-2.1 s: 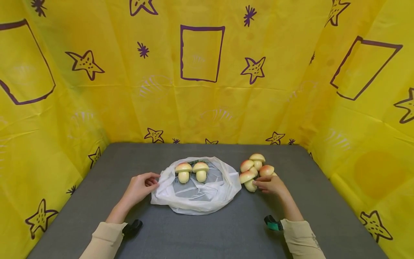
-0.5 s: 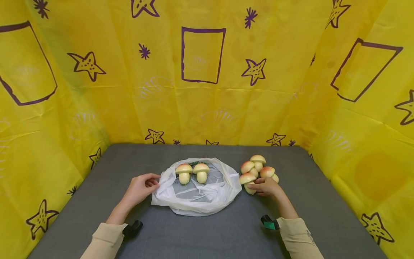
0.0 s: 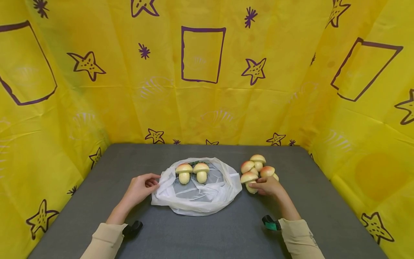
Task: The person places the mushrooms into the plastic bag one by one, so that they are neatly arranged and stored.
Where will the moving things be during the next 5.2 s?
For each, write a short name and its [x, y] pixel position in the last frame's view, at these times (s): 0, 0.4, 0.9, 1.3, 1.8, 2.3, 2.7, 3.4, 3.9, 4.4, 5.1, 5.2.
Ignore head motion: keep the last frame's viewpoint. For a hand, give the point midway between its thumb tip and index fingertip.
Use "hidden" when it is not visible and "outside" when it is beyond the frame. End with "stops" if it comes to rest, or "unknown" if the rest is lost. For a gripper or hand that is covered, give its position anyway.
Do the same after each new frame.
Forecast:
cream toy mushroom with reddish cap: [250, 181] [251, 180] [251, 177] [250, 175] [246, 173] [243, 172] [239, 169] [230, 168] [224, 168] [219, 168] stops
right hand: [251, 188] [252, 187] [253, 185] [251, 182] [247, 181] [243, 178] [240, 177] [229, 173] [224, 172] [218, 172] [218, 177] [217, 177]

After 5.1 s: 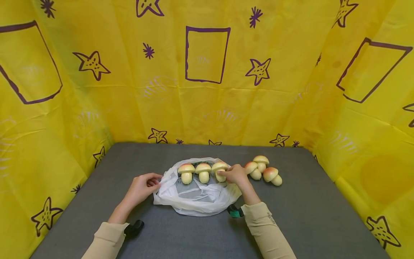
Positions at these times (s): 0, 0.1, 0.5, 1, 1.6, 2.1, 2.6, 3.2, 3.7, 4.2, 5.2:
right hand: [220, 177] [220, 178] [219, 178] [219, 178] [222, 176] [226, 172] [238, 170] [254, 169] [265, 168] [272, 169] [281, 175]

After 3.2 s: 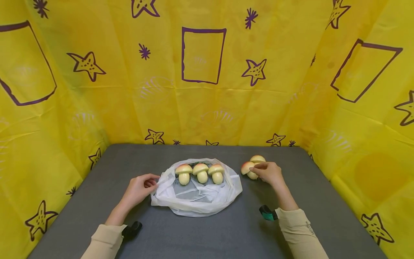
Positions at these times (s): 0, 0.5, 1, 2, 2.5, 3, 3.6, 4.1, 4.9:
right hand: [251, 169] [261, 168] [268, 168] [278, 175] [275, 176] [273, 178] [272, 180] stops

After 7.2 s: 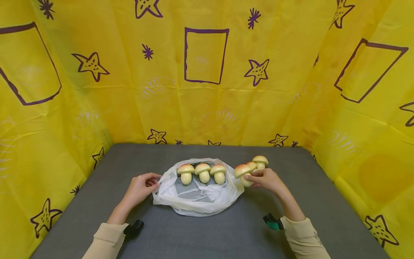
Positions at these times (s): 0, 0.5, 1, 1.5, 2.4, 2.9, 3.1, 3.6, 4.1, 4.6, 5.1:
cream toy mushroom with reddish cap: [244, 175] [236, 174] [228, 173] [220, 173] [204, 177] [196, 180] [193, 182] [188, 187] [185, 189] stops
right hand: [245, 179] [239, 180] [229, 178] [221, 176] [204, 183] [195, 187] [193, 189] [187, 194] stops

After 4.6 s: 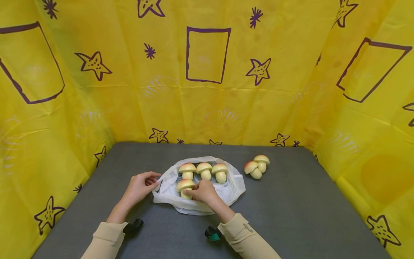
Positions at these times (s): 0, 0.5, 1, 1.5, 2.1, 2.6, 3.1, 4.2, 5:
right hand: [186, 198] [187, 196] [195, 187] [214, 174] [232, 167] [245, 165] [254, 164] [255, 170] [250, 175]

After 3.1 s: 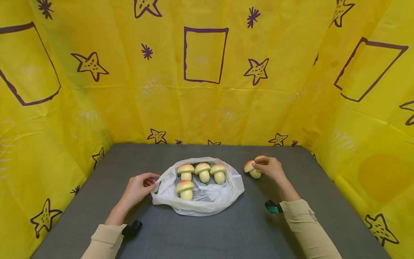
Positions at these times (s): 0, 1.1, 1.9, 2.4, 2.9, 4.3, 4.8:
cream toy mushroom with reddish cap: [252, 169] [249, 170] [246, 172] [246, 172] [247, 173] [245, 172] [240, 172]
right hand: [253, 164] [254, 170] [248, 175] [247, 176] [248, 177] [245, 177] [241, 178]

